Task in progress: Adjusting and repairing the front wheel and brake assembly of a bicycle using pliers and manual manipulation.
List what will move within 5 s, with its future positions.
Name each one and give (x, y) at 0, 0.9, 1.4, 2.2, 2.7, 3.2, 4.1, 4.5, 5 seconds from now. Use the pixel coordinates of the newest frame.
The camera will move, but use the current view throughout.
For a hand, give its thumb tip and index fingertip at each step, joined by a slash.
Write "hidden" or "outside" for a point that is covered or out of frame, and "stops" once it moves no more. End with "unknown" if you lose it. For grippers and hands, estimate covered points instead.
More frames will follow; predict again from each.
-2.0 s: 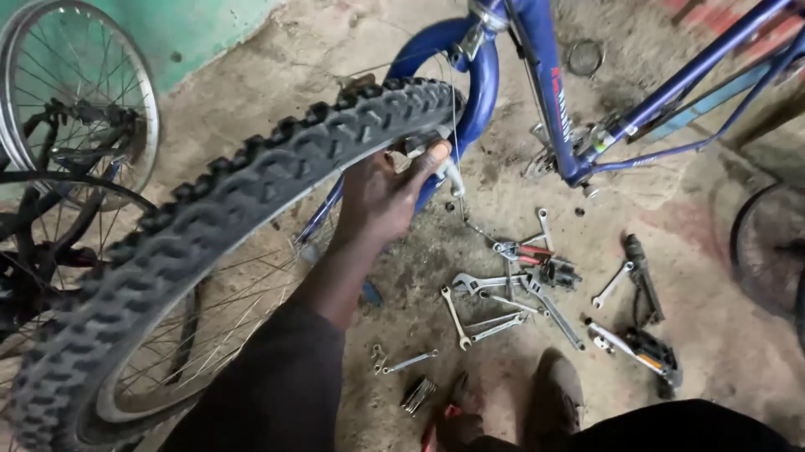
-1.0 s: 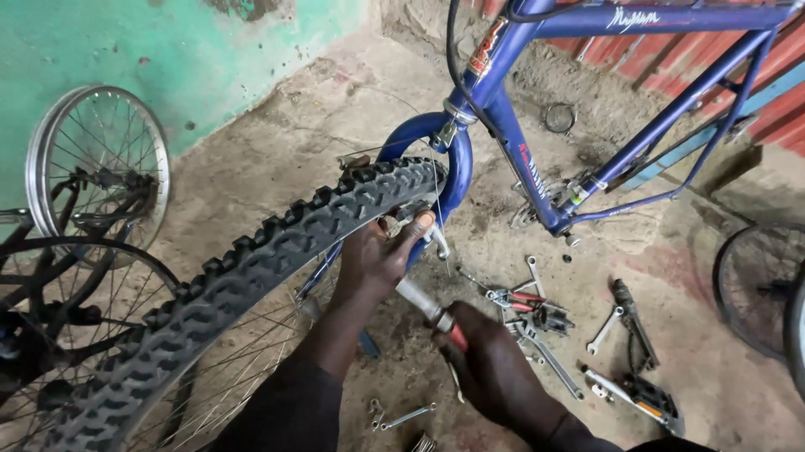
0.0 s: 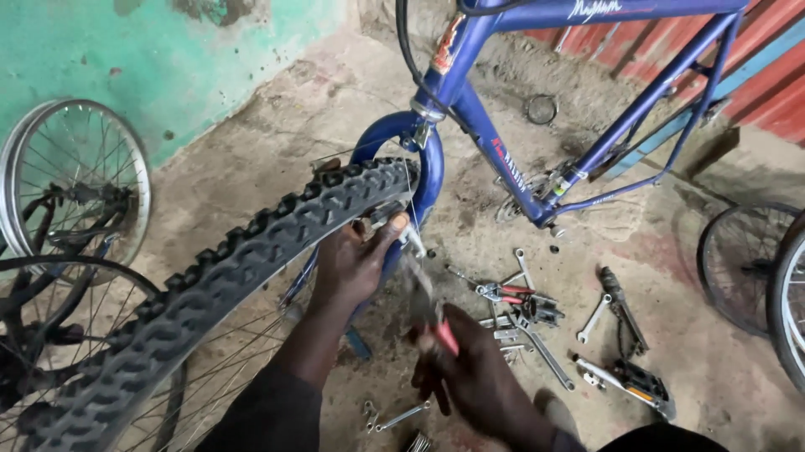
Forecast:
red-handled pliers: (434, 316) (431, 334) (436, 315) (398, 385) (507, 402) stops
bicycle front wheel with knobby tire: (224, 301) (232, 294) (238, 293) (248, 284) (254, 285) (268, 277) (262, 281) stops
left hand: (401, 218)/(367, 270) (390, 226)/(363, 228) (394, 221)/(366, 241) (403, 215)/(374, 203) (407, 220)/(381, 208) (400, 214)/(369, 193) (405, 216)/(372, 201) (398, 220)/(360, 192) (410, 210)/(372, 185)
right hand: (413, 344)/(407, 337) (425, 367)/(416, 356) (430, 338)/(421, 347) (438, 424)/(430, 423) (430, 316)/(429, 301) (436, 250)/(425, 243) (438, 245)/(423, 239) (431, 252)/(422, 250) (428, 263)/(424, 260)

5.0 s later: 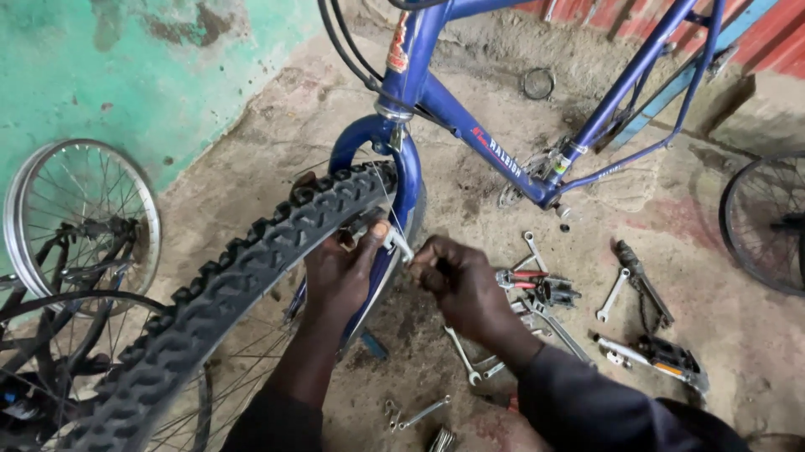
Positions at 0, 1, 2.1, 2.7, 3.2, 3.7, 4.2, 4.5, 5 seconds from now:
red-handled pliers: (511, 403) (511, 403) (511, 403) (511, 403) (511, 403) (511, 403) (511, 403) (508, 419) (469, 363)
bicycle front wheel with knobby tire: (241, 311) (241, 323) (228, 335) (231, 332) (230, 333) (214, 342) (233, 338) (227, 343) (205, 349)
left hand: (389, 220)/(352, 198) (372, 229)/(340, 228) (382, 216)/(351, 221) (377, 205)/(369, 228) (386, 186)/(330, 173) (379, 193)/(333, 178) (375, 199)/(327, 180) (377, 203)/(322, 177) (372, 200)/(314, 172)
right hand: (418, 271)/(414, 269) (420, 269)/(409, 277) (392, 259)/(397, 240) (384, 258)/(395, 242) (387, 258)/(396, 248) (382, 261)/(387, 249) (494, 259)/(490, 265) (504, 333)/(505, 334) (464, 396)/(459, 393)

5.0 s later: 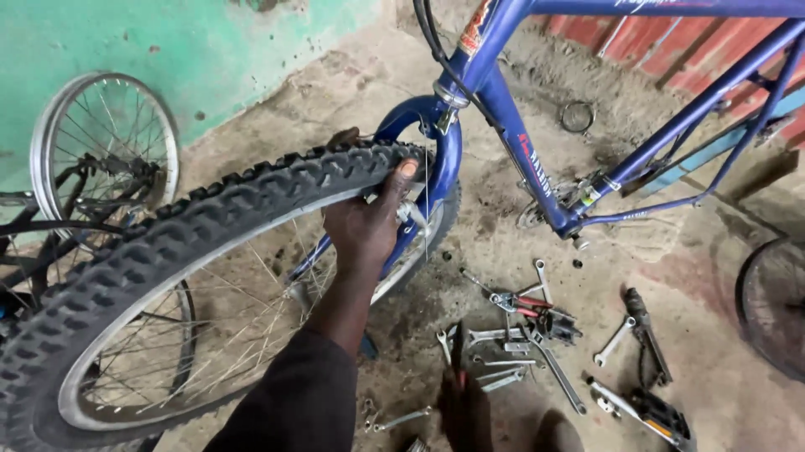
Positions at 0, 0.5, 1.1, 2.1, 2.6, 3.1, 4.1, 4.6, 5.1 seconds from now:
red-handled pliers: (459, 364) (451, 293) (435, 290) (435, 325) (464, 353) hidden hidden hidden hidden
bicycle front wheel with knobby tire: (220, 282) (210, 289) (215, 286) (218, 288) (218, 291) (205, 284) (236, 284) (222, 283) (238, 279)
thin steel brake cable: (426, 201) (426, 201) (424, 205) (425, 216) (422, 224) stops
left hand: (407, 173)/(357, 136) (402, 176)/(353, 137) (408, 172)/(354, 136) (410, 173)/(360, 136) (412, 173)/(361, 138) (417, 161)/(357, 133) (413, 167)/(378, 196) (409, 156)/(345, 134) (418, 158)/(338, 145)
right hand: (447, 398)/(442, 395) (431, 306)/(445, 321) (423, 312)/(425, 322) (418, 345)/(401, 337) (444, 363)/(438, 354) unknown

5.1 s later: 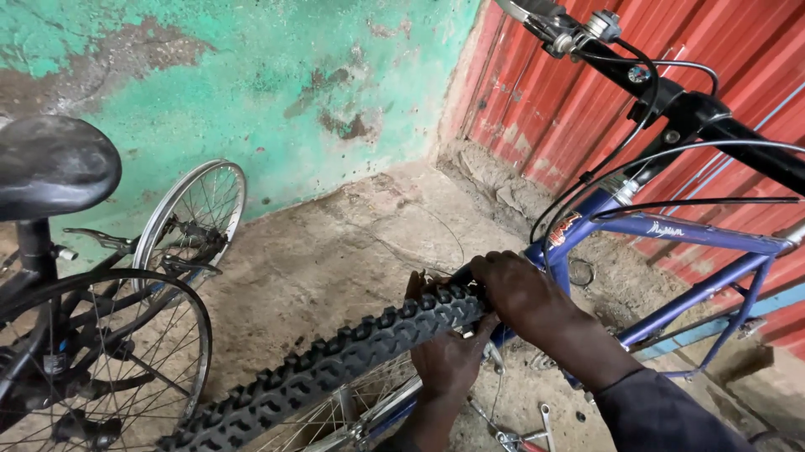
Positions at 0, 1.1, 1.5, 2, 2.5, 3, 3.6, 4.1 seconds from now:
bicycle front wheel with knobby tire: (327, 379) (319, 370) (343, 363) (336, 370) (325, 374) (330, 377) (324, 378) (319, 378)
thin steel brake cable: (499, 379) (499, 379) (499, 379) (499, 348) (495, 349) (502, 354) (506, 340) (506, 337)
left hand: (499, 314)/(433, 284) (490, 311)/(433, 296) (485, 319)/(451, 363) (491, 320)/(445, 290) (488, 311)/(457, 362) (493, 319)/(442, 290) (499, 313)/(455, 313) (498, 318)/(441, 305)
right hand: (485, 294)/(475, 272) (567, 310)/(562, 299) (536, 319)/(538, 314) (513, 299)/(510, 303) (512, 314)/(497, 313) (519, 294)/(526, 284) (529, 272)/(518, 278) (527, 274)/(522, 279)

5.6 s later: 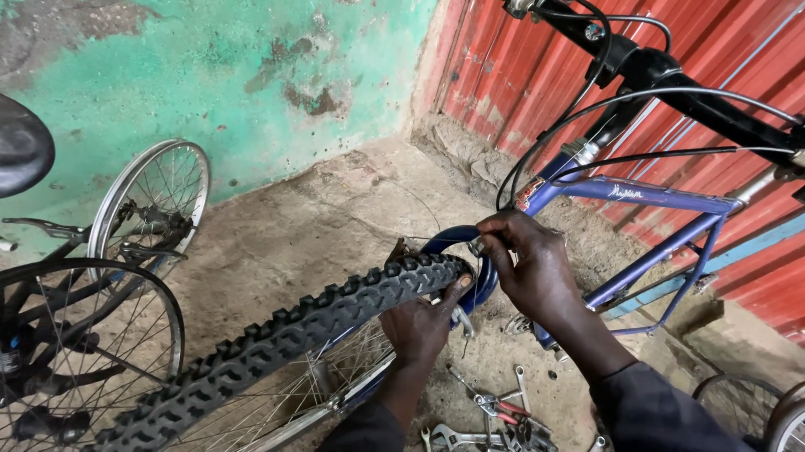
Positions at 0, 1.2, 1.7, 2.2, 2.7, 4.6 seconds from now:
bicycle front wheel with knobby tire: (292, 354) (291, 353) (291, 352) (290, 355) (289, 356) (274, 356)
thin steel brake cable: (475, 295) (473, 296) (471, 312) (474, 295) (472, 296) (464, 299)
left hand: (463, 276)/(425, 315) (464, 280)/(429, 285) (453, 278)/(429, 331) (466, 281)/(418, 266) (464, 281)/(423, 285) (456, 280)/(427, 296)
right hand: (483, 238)/(478, 232) (478, 247)/(474, 238) (469, 245)/(466, 237) (483, 237)/(474, 227) (496, 235)/(486, 229) outside

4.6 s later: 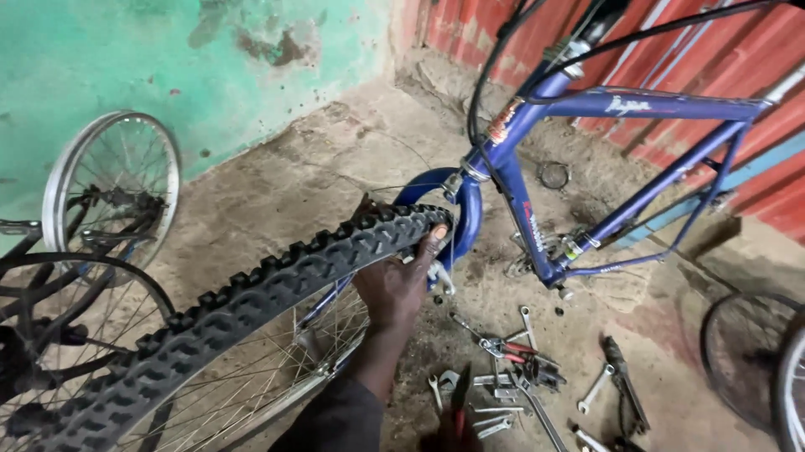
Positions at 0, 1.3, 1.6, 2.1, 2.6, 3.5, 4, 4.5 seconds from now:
red-handled pliers: (460, 408) (458, 344) (455, 352) (450, 346) (451, 349) (483, 354) (476, 359) (478, 349)
bicycle front wheel with knobby tire: (245, 333) (255, 323) (264, 318) (256, 320) (258, 320) (264, 304) (269, 305) (272, 307)
thin steel brake cable: (452, 249) (460, 246) (464, 247) (462, 247) (459, 247) (471, 239) stops
left hand: (441, 229)/(412, 249) (440, 232)/(411, 255) (444, 234)/(417, 250) (446, 232)/(405, 260) (441, 234)/(414, 272) (452, 266)/(413, 262) (420, 264)/(434, 251) (446, 240)/(433, 232)
right hand: (447, 413)/(446, 408) (446, 368)/(445, 364) (438, 371)/(432, 369) (434, 365)/(428, 364) (439, 374)/(436, 366) (500, 372)/(481, 367) (484, 380)/(471, 379) (477, 384)/(477, 373)

